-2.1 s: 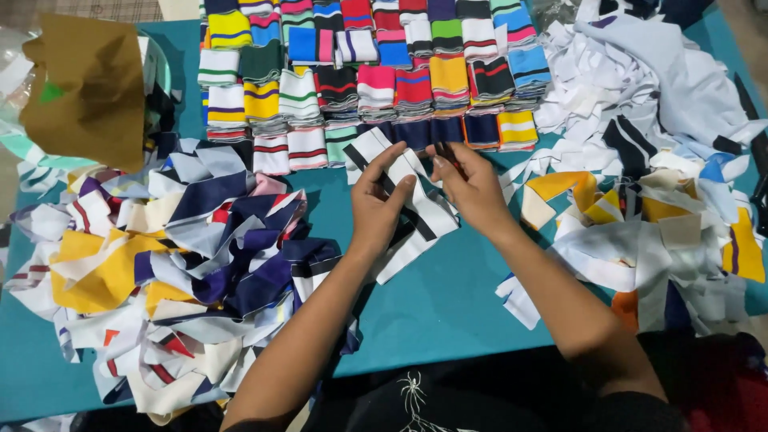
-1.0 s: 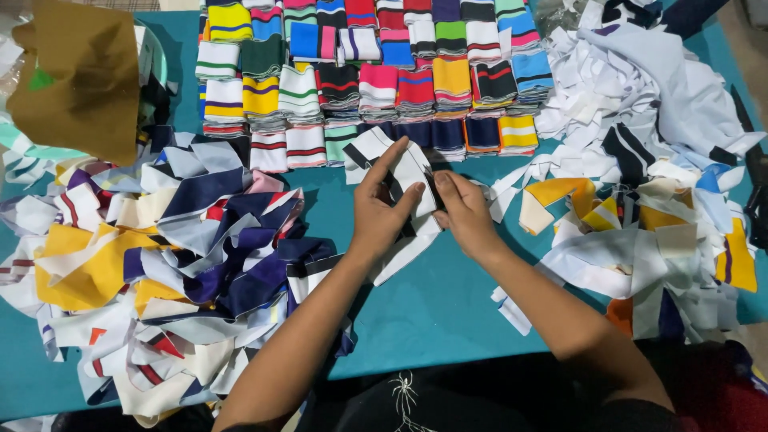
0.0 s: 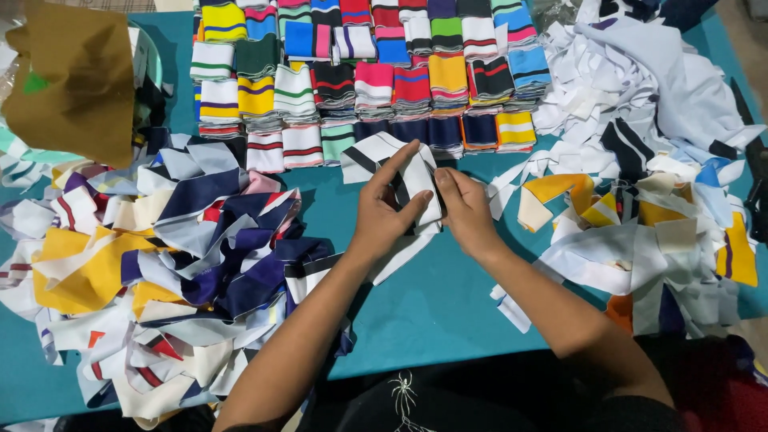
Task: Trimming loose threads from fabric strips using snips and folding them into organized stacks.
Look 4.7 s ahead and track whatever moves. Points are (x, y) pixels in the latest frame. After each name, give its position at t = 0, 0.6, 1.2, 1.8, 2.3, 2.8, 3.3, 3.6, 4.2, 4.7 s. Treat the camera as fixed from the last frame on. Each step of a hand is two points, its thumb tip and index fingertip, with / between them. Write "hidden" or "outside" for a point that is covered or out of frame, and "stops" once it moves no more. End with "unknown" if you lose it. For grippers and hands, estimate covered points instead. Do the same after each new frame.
white fabric strip with black stripe: (413, 187) (414, 189) (418, 189) (422, 192) (418, 190) (423, 194) (419, 199) (422, 201) (425, 196) (409, 207)
red-handled thread snips: (437, 188) (439, 190) (441, 188) (444, 186) (440, 187) (454, 170) (451, 177) (450, 171) (470, 179) (467, 170)
left hand: (432, 195)/(416, 143) (436, 197)/(416, 140) (437, 201)/(418, 140) (442, 208)/(427, 142) (438, 207)/(422, 141) (440, 213)/(418, 139) (406, 172)/(411, 151) (417, 191)/(415, 141) (385, 166)/(395, 161) (393, 166)/(384, 154)
right hand: (437, 162)/(425, 196) (438, 162)/(424, 194) (442, 165)/(427, 192) (443, 164)/(425, 190) (442, 163)/(426, 184) (434, 168)/(429, 167) (430, 182)/(432, 186) (428, 177)/(434, 189) (431, 180)/(447, 184) (437, 175)/(435, 162)

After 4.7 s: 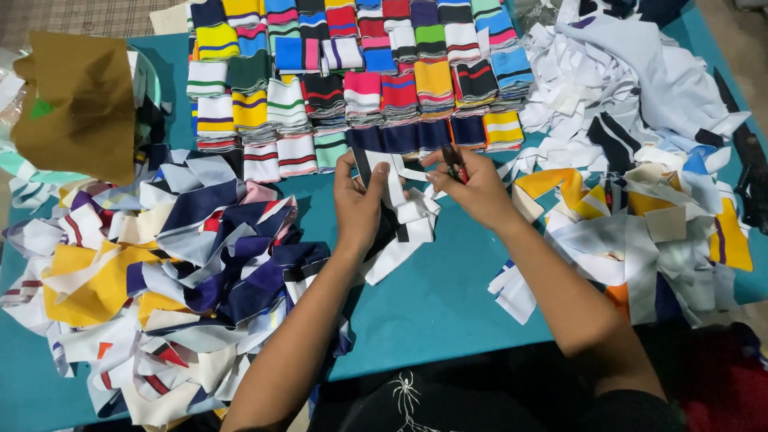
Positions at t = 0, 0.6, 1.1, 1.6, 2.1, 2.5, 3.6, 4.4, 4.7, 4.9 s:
white fabric strip with black stripe: (402, 204) (413, 215) (412, 199) (412, 196) (416, 184) (415, 186) (417, 182) stops
red-handled thread snips: (456, 166) (471, 151) (448, 165) (438, 183) (436, 179) (434, 177) (437, 178) stops
left hand: (384, 165)/(375, 154) (412, 182)/(420, 159) (412, 169)/(407, 132) (416, 170)/(404, 127) (425, 175)/(408, 127) (424, 172)/(403, 123) (431, 180)/(409, 125) (436, 187)/(419, 130) stops
right hand: (426, 172)/(424, 159) (456, 154)/(452, 144) (441, 165)/(430, 157) (431, 178)/(417, 172) (444, 161)/(427, 186) (439, 161)/(425, 188) (441, 161)/(431, 189) stops

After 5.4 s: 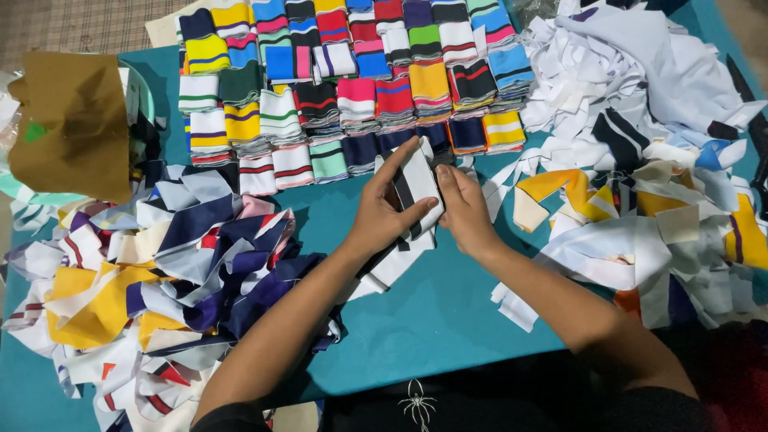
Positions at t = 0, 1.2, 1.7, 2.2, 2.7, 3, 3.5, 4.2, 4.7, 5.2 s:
white fabric strip with black stripe: (418, 192) (424, 201) (436, 200) (430, 222) (420, 218) (417, 217) (395, 203) (399, 200) (368, 197) (417, 191)
red-handled thread snips: (438, 182) (441, 179) (476, 159) (474, 191) (454, 194) (448, 197) (466, 172) (474, 171) (561, 145) (470, 156)
left hand: (437, 199)/(413, 137) (443, 212)/(428, 141) (445, 213)/(433, 130) (403, 171)/(412, 174) (415, 199)/(399, 209) (420, 201)/(402, 232) (401, 173)/(402, 176) (392, 172)/(387, 170) (343, 152)/(279, 119) (414, 163)/(399, 114)
right hand: (442, 166)/(428, 194) (443, 163)/(427, 169) (455, 157)/(448, 145) (455, 206)/(452, 202) (425, 209)/(431, 208) (423, 217)/(429, 212) (442, 185)/(437, 177) (445, 186)/(443, 175) (521, 158)/(521, 146) (471, 155)/(451, 148)

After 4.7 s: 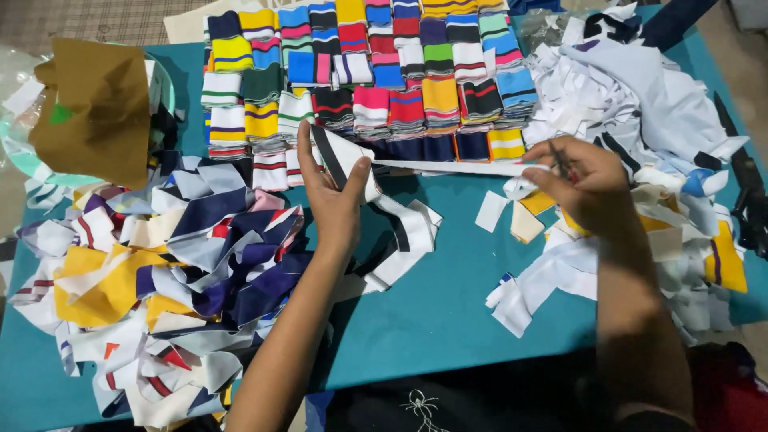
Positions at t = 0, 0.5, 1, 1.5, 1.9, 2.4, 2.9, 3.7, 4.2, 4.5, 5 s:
white fabric strip with black stripe: (382, 202) (428, 199) (414, 203) (417, 196) (419, 195) (423, 196) (425, 197) (430, 201) stops
red-handled thread snips: (563, 166) (479, 170) (434, 206) (436, 202) (438, 204) (441, 200) (441, 199) (448, 197) stops
left hand: (363, 158)/(304, 123) (427, 173)/(417, 126) (416, 185)/(399, 137) (425, 189)/(407, 142) (429, 193)/(410, 144) (436, 199)/(418, 147) (438, 202)/(422, 148) (445, 210)/(431, 153) (448, 213)/(434, 154) stops
right hand: (526, 176)/(526, 165) (481, 169)/(462, 161) (437, 187)/(413, 199) (444, 181)/(422, 189) (441, 181)/(423, 197) (442, 177)/(425, 190) (446, 173)/(430, 186) (447, 175)/(434, 192) (449, 177)/(430, 176) stops

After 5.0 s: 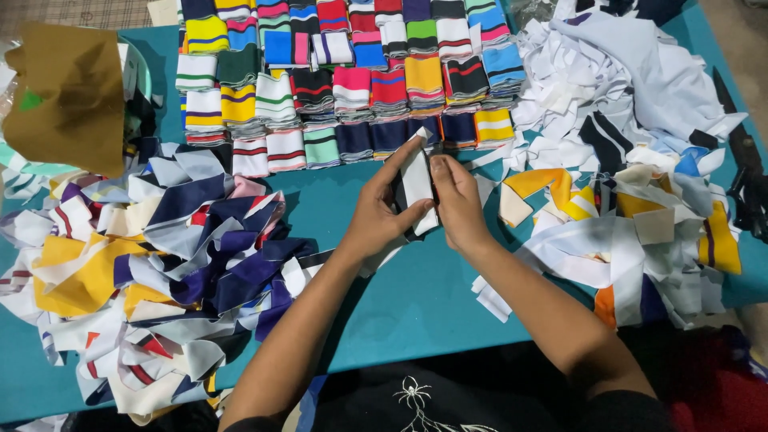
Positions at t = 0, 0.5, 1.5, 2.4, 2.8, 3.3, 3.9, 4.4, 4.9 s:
white fabric strip with black stripe: (416, 187) (427, 195) (404, 198) (405, 202) (401, 195) (401, 186) (397, 179) stops
red-handled thread snips: (433, 180) (457, 160) (455, 158) (443, 168) (425, 169) (424, 195) (422, 193) (421, 185) (419, 183)
left hand: (433, 200)/(417, 137) (449, 223)/(430, 140) (393, 168)/(377, 143) (389, 171)/(381, 141) (390, 165)/(377, 129) (411, 178)/(390, 129) (407, 172)/(379, 125) (409, 178)/(381, 128) (415, 177)/(386, 125)
right hand: (436, 156)/(419, 162) (428, 162)/(432, 148) (424, 164)/(424, 150) (416, 177)/(417, 171) (438, 163)/(412, 174) (427, 174)/(402, 176) (425, 168)/(409, 191) (428, 153)/(408, 177) (422, 158)/(404, 165)

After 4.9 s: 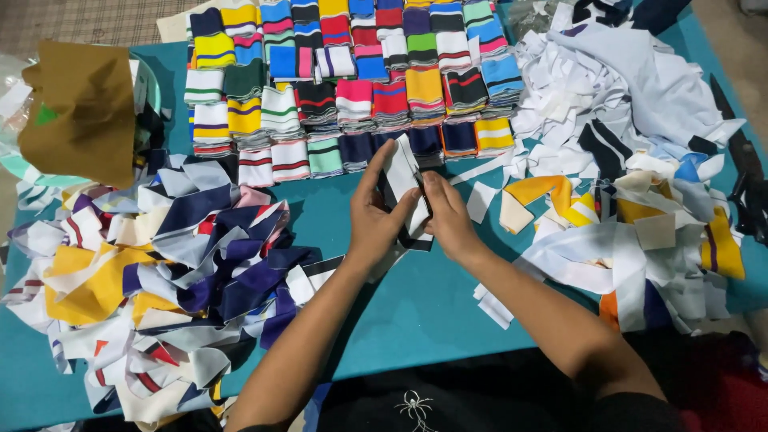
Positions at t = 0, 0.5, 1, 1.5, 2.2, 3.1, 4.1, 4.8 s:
white fabric strip with black stripe: (406, 190) (409, 191) (399, 192) (393, 195) (424, 209) (407, 211) (406, 199) (408, 199)
red-handled thread snips: (425, 196) (426, 194) (418, 180) (433, 207) (449, 179) (458, 168) (425, 198) (427, 200)
left hand: (421, 190)/(392, 140) (424, 192)/(395, 143) (405, 182)/(369, 136) (396, 180)/(367, 138) (429, 196)/(421, 163) (394, 176)/(394, 154) (411, 187)/(388, 146) (417, 191)/(396, 148)
right hand: (428, 171)/(409, 178) (431, 174)/(416, 178) (423, 170)/(416, 192) (420, 212)/(433, 227) (423, 186)/(432, 192) (437, 166)/(435, 155) (433, 179)/(416, 192) (431, 173)/(418, 206)

